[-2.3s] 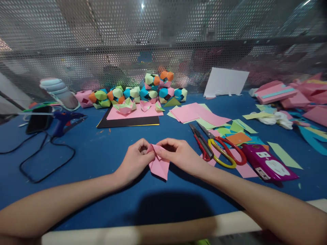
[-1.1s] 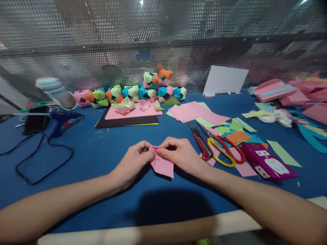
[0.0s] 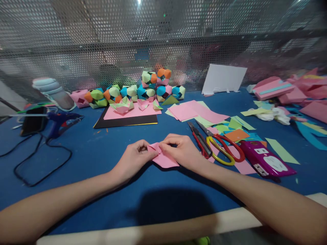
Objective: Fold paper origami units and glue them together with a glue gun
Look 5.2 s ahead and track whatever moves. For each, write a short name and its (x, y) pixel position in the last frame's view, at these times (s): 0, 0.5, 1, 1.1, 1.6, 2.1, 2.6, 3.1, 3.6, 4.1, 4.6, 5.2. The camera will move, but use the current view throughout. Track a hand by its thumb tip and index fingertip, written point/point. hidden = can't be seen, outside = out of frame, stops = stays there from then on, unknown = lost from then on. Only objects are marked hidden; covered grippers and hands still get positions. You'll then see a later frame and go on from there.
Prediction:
pink folded origami paper: (163, 157) (161, 159) (159, 158) (159, 157) (159, 157) (161, 154) (156, 152) (152, 149) (157, 149) (154, 146) (150, 145) (148, 142)
left hand: (160, 151)/(153, 154) (158, 147)/(154, 151) (157, 151)/(154, 156) (156, 149)/(153, 155) (156, 152)/(153, 155) (154, 152)/(149, 154) (148, 150)/(143, 155) (143, 147)/(139, 150) (149, 147)/(144, 152) (151, 148)/(147, 145) (150, 150)/(146, 147) (149, 145)/(143, 147)
right hand: (161, 145)/(159, 151) (159, 149)/(155, 151) (163, 151)/(162, 158) (161, 152)/(159, 157) (161, 152)/(156, 155) (160, 141)/(153, 144) (166, 138)/(155, 141) (168, 156)/(157, 144) (150, 159)/(149, 154) (154, 148)/(152, 144) (151, 146)/(154, 148) (153, 140)/(158, 150)

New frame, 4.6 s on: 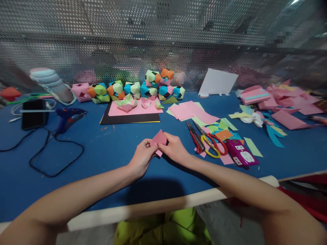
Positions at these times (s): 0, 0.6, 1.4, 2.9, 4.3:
left hand: (160, 147)/(156, 144) (158, 142)/(153, 144) (159, 141)/(155, 140) (164, 143)/(160, 145) (162, 138)/(163, 138)
right hand: (159, 143)/(163, 145) (162, 138)/(166, 146) (161, 140)/(163, 144) (167, 143)/(160, 141) (165, 139)/(164, 140)

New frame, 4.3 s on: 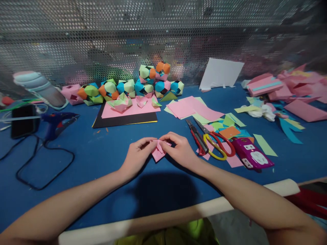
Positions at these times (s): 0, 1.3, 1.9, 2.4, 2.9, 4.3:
right hand: (161, 143)/(159, 144) (164, 138)/(164, 148) (161, 140)/(164, 148) (161, 139)/(159, 146) (161, 140)/(158, 146) (163, 142)/(162, 147)

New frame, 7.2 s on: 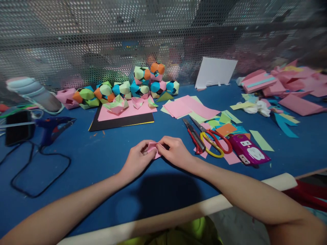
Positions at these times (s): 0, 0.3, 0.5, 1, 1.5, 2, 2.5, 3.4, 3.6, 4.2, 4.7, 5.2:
pink folded origami paper: (154, 150) (154, 153) (156, 153) (156, 155) (158, 158) (152, 148) (152, 148) (150, 148) (152, 149) stops
left hand: (156, 148)/(157, 145) (154, 145)/(158, 145) (155, 145)/(158, 143) (155, 147)/(158, 149) (156, 148)/(157, 152) (152, 143)/(152, 148) (152, 146)/(151, 145) (152, 148)/(154, 148) (152, 148)/(152, 149) (152, 151)/(156, 147) (154, 151)/(155, 145) (151, 149)/(152, 153)
right hand: (158, 145)/(159, 150) (157, 145)/(157, 150) (157, 143)/(157, 148) (157, 145)/(157, 149) (156, 146)/(156, 149) (155, 144)/(157, 144) (154, 144)/(156, 148) (151, 148)/(152, 149) (154, 146)/(153, 149) (156, 145)/(153, 145) (156, 147)/(153, 148) (156, 148)/(152, 147)

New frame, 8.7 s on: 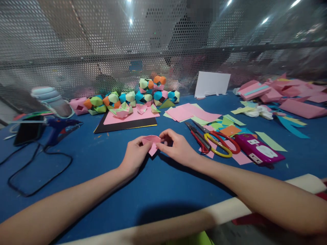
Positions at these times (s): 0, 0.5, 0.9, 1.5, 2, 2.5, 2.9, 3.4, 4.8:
pink folded origami paper: (152, 144) (155, 146) (157, 148) (157, 147) (160, 151) (156, 147) (159, 148) (155, 150) (154, 150)
left hand: (154, 142)/(156, 140) (156, 142)/(156, 146) (158, 140)/(156, 146) (155, 142)/(156, 147) (157, 145)/(160, 147) (154, 141)/(156, 144) (160, 146)/(159, 142) (156, 140)/(156, 147) (152, 147)/(156, 146)
right hand: (157, 144)/(159, 142) (160, 141)/(161, 145) (159, 141)/(159, 145) (160, 142)/(159, 148) (159, 140)/(158, 144) (159, 143)/(162, 150) (163, 144)/(163, 149) (159, 143)/(162, 151) (158, 148)/(157, 149)

